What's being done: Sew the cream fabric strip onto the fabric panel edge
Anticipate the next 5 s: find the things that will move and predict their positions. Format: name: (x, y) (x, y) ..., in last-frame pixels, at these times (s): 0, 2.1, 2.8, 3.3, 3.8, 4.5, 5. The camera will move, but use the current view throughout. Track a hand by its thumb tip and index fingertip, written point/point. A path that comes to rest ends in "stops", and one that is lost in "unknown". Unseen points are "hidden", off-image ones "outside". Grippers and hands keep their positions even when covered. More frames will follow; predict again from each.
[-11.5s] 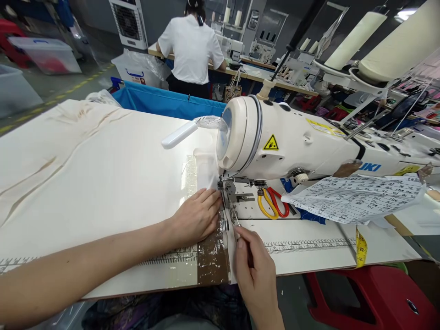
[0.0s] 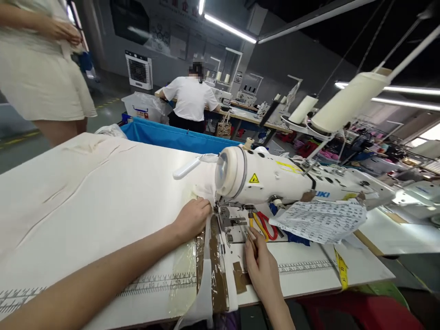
cream fabric panel: (205, 225) (157, 207) (155, 225) (154, 209) (146, 211) (145, 214) (145, 216)
cream fabric strip: (228, 261) (197, 215) (174, 224) (172, 211) (161, 207) (203, 211) (203, 211)
wooden-handled awl: (250, 239) (243, 229) stops
small flat gray tool: hidden hidden (167, 224) (175, 207) (137, 183) stops
left hand: (208, 212)/(209, 216) (164, 177)/(168, 173) (127, 208)/(132, 197) (127, 199)/(138, 186) (125, 200)/(134, 189) stops

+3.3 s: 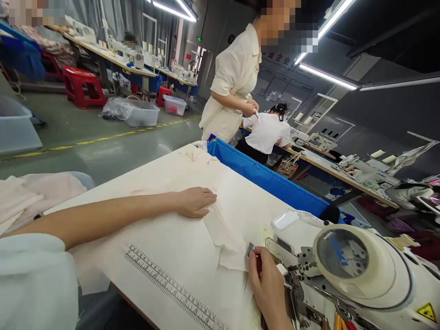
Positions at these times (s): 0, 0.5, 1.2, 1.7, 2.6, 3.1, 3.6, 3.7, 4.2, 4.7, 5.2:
cream fabric panel: (223, 234) (218, 233) (216, 235) (216, 237) (215, 239) (215, 241) (216, 239) (215, 239) (215, 241) (214, 241) (216, 246)
cream fabric strip: (236, 246) (226, 234) (273, 269) stops
small flat gray tool: (250, 249) (222, 204) (217, 201) (215, 203) (220, 207) (218, 207) (223, 218) (224, 216) (220, 212) (220, 216) (222, 223)
right hand: (253, 254)/(251, 257) (224, 206)/(223, 207) (218, 203)/(216, 200) (218, 204)/(215, 204) (223, 209)/(219, 208) (220, 210)/(217, 208) (226, 221)/(222, 217) (227, 219)/(223, 216) (223, 215)/(219, 211) (224, 220)/(220, 219) (226, 228)/(222, 227)

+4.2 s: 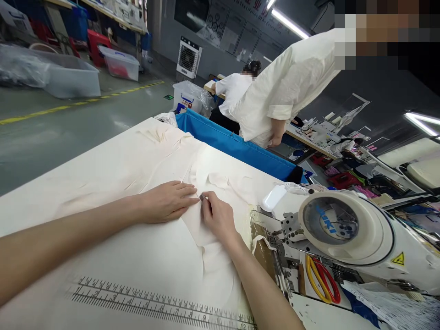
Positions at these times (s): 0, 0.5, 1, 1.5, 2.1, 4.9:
small flat gray tool: (202, 198) (203, 202) (207, 209) (218, 202) (231, 206) outside
left hand: (189, 206)/(198, 202) (187, 206)/(197, 202) (191, 216)/(207, 211) (192, 219)/(205, 211) (190, 213)/(201, 211) unknown
right hand: (206, 200)/(201, 197) (208, 206)/(204, 205) (211, 214)/(206, 213) (222, 206)/(218, 205) (236, 207)/(236, 214) outside

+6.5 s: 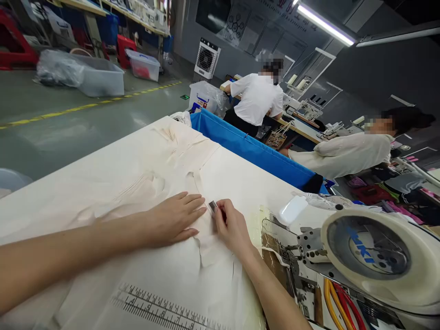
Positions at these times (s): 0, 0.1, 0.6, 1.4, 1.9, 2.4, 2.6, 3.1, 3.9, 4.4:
small flat gray tool: (213, 206) (214, 203) (208, 198) (206, 196) (215, 211) (206, 196) (205, 196) (214, 206) (218, 218) (219, 215)
right hand: (218, 207)/(216, 210) (218, 205)/(215, 208) (213, 201)/(207, 198) (210, 199)/(205, 195) (219, 212)/(213, 213) (211, 199)/(206, 194) (209, 199)/(203, 195) (220, 209)/(214, 204) (224, 221)/(218, 223) (226, 219)/(219, 214)

